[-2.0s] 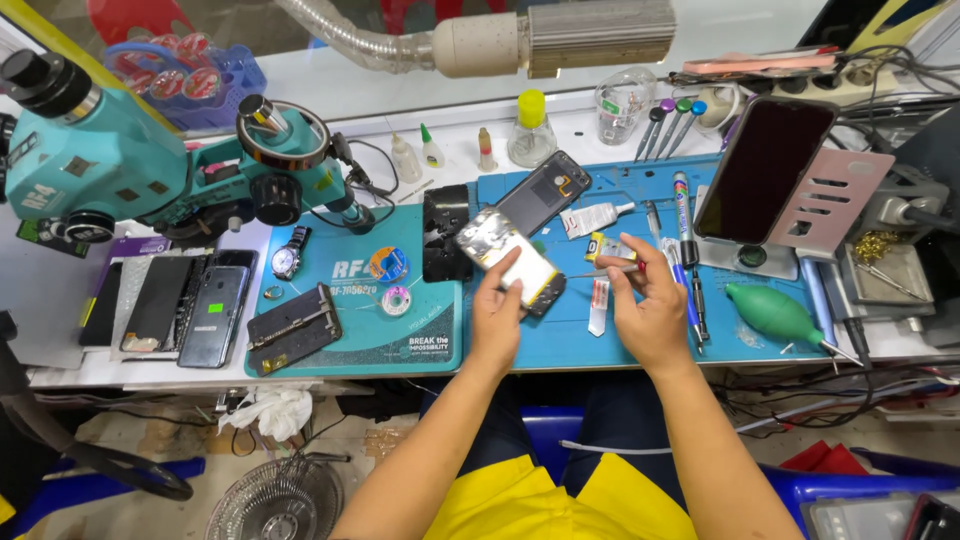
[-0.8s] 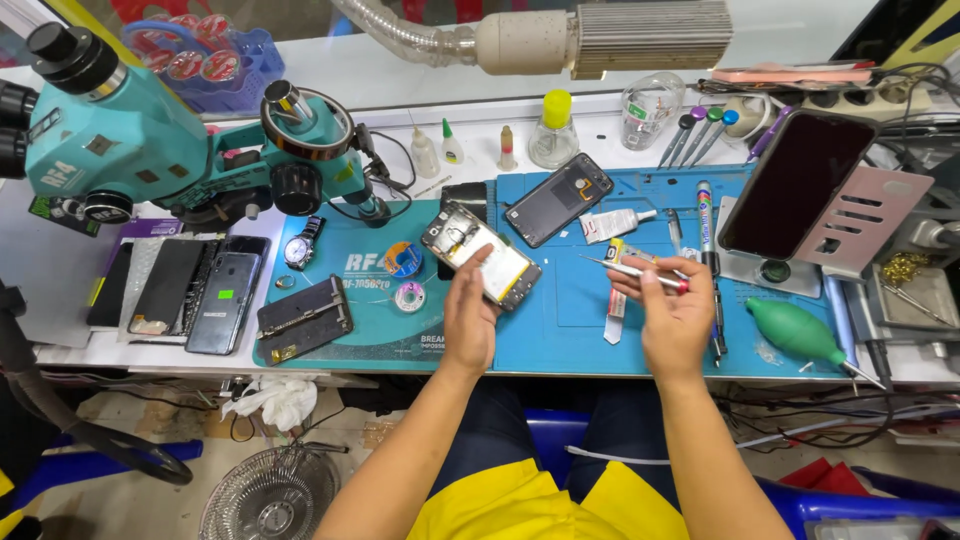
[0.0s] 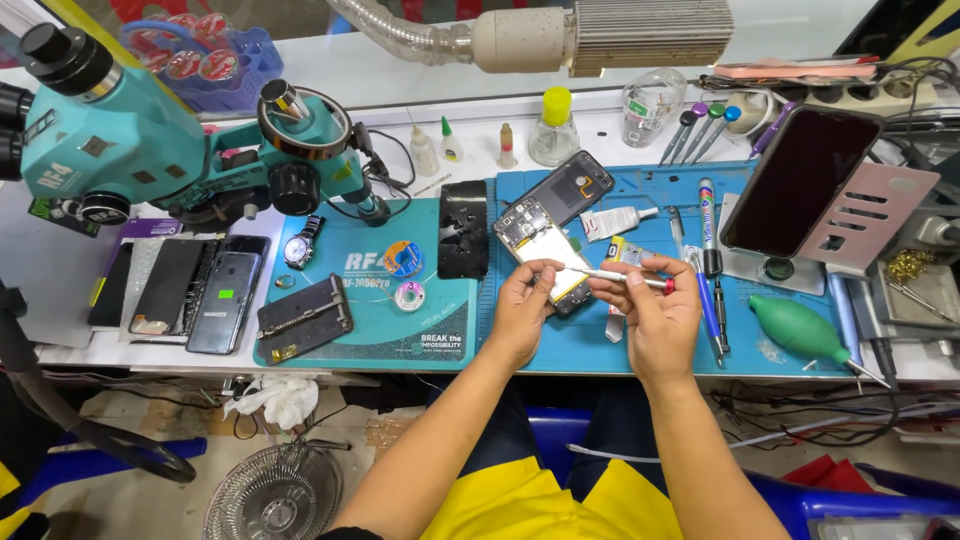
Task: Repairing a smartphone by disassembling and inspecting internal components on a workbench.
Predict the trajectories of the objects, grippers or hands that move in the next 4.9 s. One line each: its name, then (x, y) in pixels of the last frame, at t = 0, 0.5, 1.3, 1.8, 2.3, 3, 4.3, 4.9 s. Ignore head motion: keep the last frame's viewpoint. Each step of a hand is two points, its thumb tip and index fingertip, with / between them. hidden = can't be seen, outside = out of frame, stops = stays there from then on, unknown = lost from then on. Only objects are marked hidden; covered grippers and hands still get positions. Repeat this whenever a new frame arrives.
opened smartphone with exposed battery: (546, 255) (546, 255) (550, 255) (547, 256) (547, 255) (547, 256) (577, 285) (580, 287)
silver screwdriver with red cap: (618, 278) (630, 280) (604, 298) (601, 302) (602, 299) (587, 305) hidden (607, 331)
small black motherboard cover plate: (522, 224) (522, 224) (527, 225) (523, 226) (522, 225) (522, 227) (576, 246) (580, 248)
left hand: (550, 269)/(561, 265) (567, 278)/(565, 276) (544, 266)/(567, 251) (533, 263)/(558, 245) (541, 266)/(556, 244) (544, 268)/(552, 244) (576, 284)/(539, 228) (578, 287)/(560, 243)
right hand: (636, 275)/(650, 263) (645, 273)/(660, 258) (604, 299)/(626, 271) (594, 301)/(606, 270) (586, 301)/(587, 280) (585, 308)/(584, 274) (622, 255)/(622, 240) (602, 252)/(604, 252)

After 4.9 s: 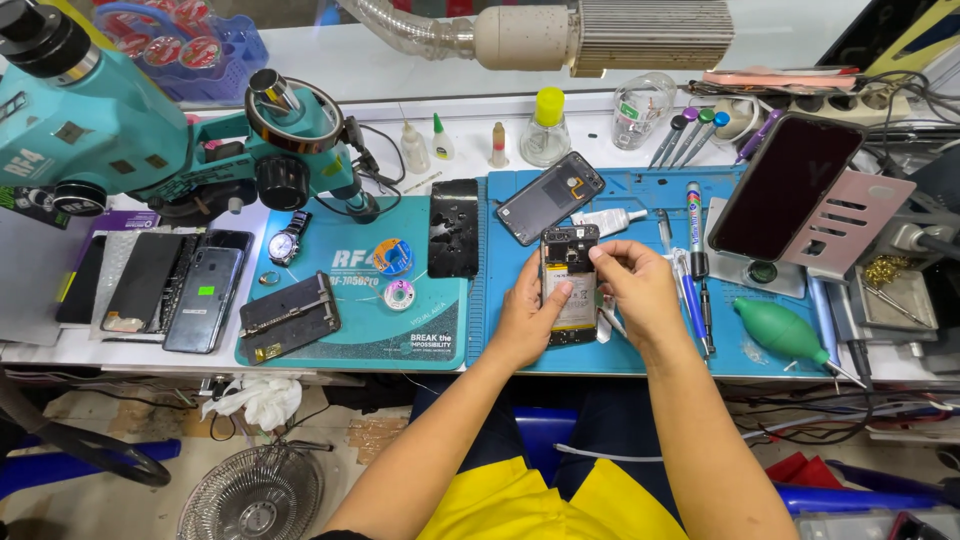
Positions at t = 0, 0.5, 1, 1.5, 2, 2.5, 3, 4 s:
opened smartphone with exposed battery: (570, 285) (517, 274) (497, 273) (491, 269) (491, 273) (477, 293) (446, 282) (531, 284)
dark phone back cover with green sticker: (550, 198) (550, 198) (550, 198) (550, 198) (539, 204) (546, 198) (570, 237) (589, 231)
silver screwdriver with red cap: (612, 321) (612, 321) (549, 363) (636, 288) (642, 299) (649, 310) stops
small black motherboard cover plate: (570, 246) (582, 264) (584, 283) stops
left hand: (568, 285)/(550, 242) (510, 272)/(476, 243) (481, 268)/(450, 245) (476, 270)/(443, 245) (476, 271)/(441, 246) (457, 291)/(424, 264) (427, 281)/(406, 260) (495, 268)/(489, 233)
right hand: (591, 251)/(594, 251) (603, 258)/(611, 259) (550, 370)/(554, 351) (626, 289)/(634, 284) (587, 193)/(593, 169) (590, 189)/(591, 165) (624, 218)/(612, 213) (634, 202)/(630, 184)

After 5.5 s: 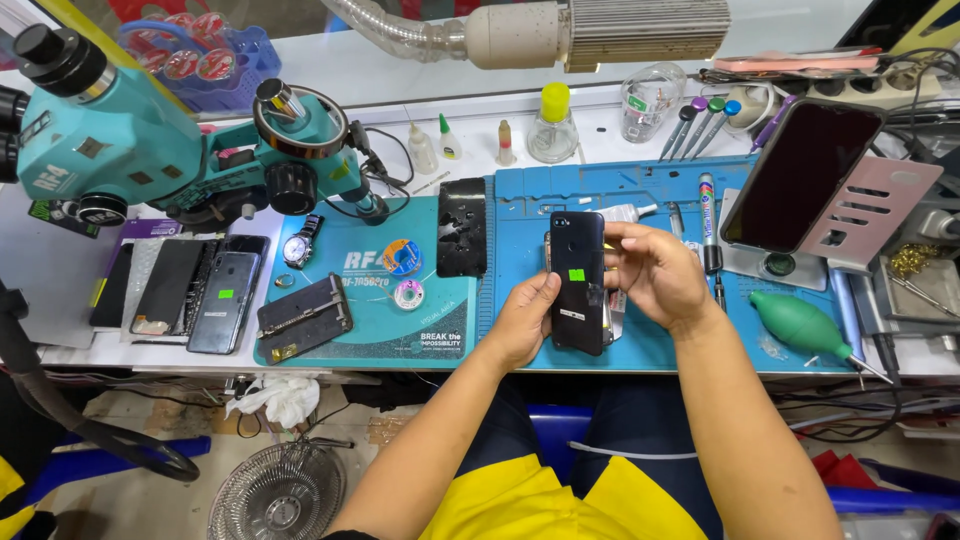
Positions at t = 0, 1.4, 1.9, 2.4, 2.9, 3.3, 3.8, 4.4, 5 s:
opened smartphone with exposed battery: (549, 279) (552, 271) (561, 278) (566, 280) (573, 291) (573, 288) (574, 293) (572, 291) (577, 301)
dark phone back cover with green sticker: (578, 282) (599, 229) (638, 205) stops
left hand: (557, 269)/(574, 285) (522, 263)/(528, 241) (544, 271)/(517, 229) (551, 273)/(526, 229) (557, 282)/(532, 238) (565, 284)/(541, 242) (564, 284)/(546, 248) (569, 283)/(546, 250) (564, 282)/(564, 259)
right hand: (616, 247)/(592, 229) (610, 229)/(608, 204) (636, 222)/(628, 210) (631, 218)/(626, 208) (575, 262)/(565, 267) (592, 269)/(588, 261) (590, 281)/(583, 285) (582, 271)/(581, 265) (581, 270)/(584, 265)

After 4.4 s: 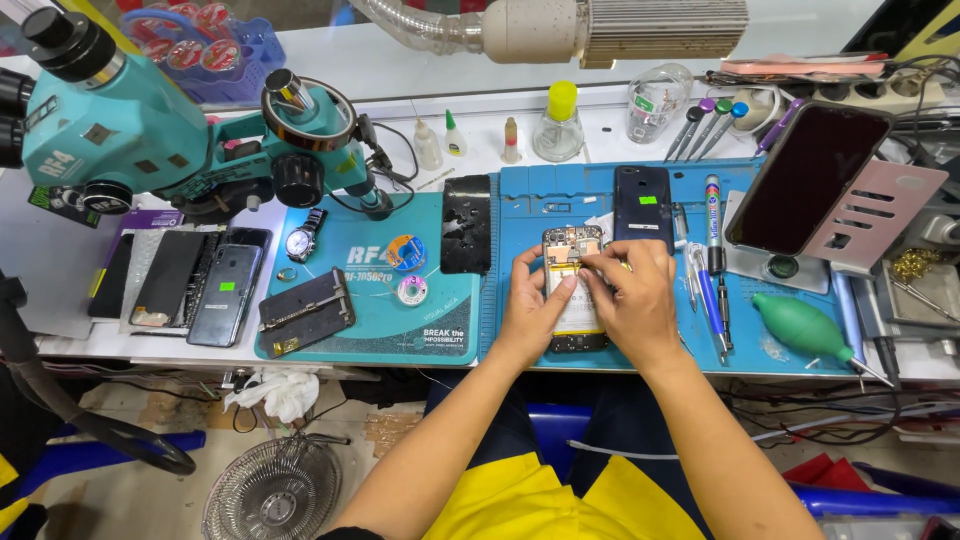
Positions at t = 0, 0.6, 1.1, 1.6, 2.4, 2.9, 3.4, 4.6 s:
opened smartphone with exposed battery: (574, 288) (579, 298) (579, 299) (577, 301) (580, 299) (579, 298) (578, 298) (546, 282)
left hand: (571, 281)/(548, 247) (566, 280)/(566, 256) (566, 279)/(567, 258) (555, 278)/(562, 267) (563, 278)/(565, 262) (567, 282)/(563, 259) (553, 275)/(557, 263) (511, 263)/(516, 254)
right hand: (585, 268)/(584, 262) (584, 268)/(587, 262) (586, 267)/(588, 261) (583, 269)/(583, 266) (586, 269)/(586, 265) (585, 267)/(586, 263) (579, 267)/(577, 264) (595, 295)/(600, 267)

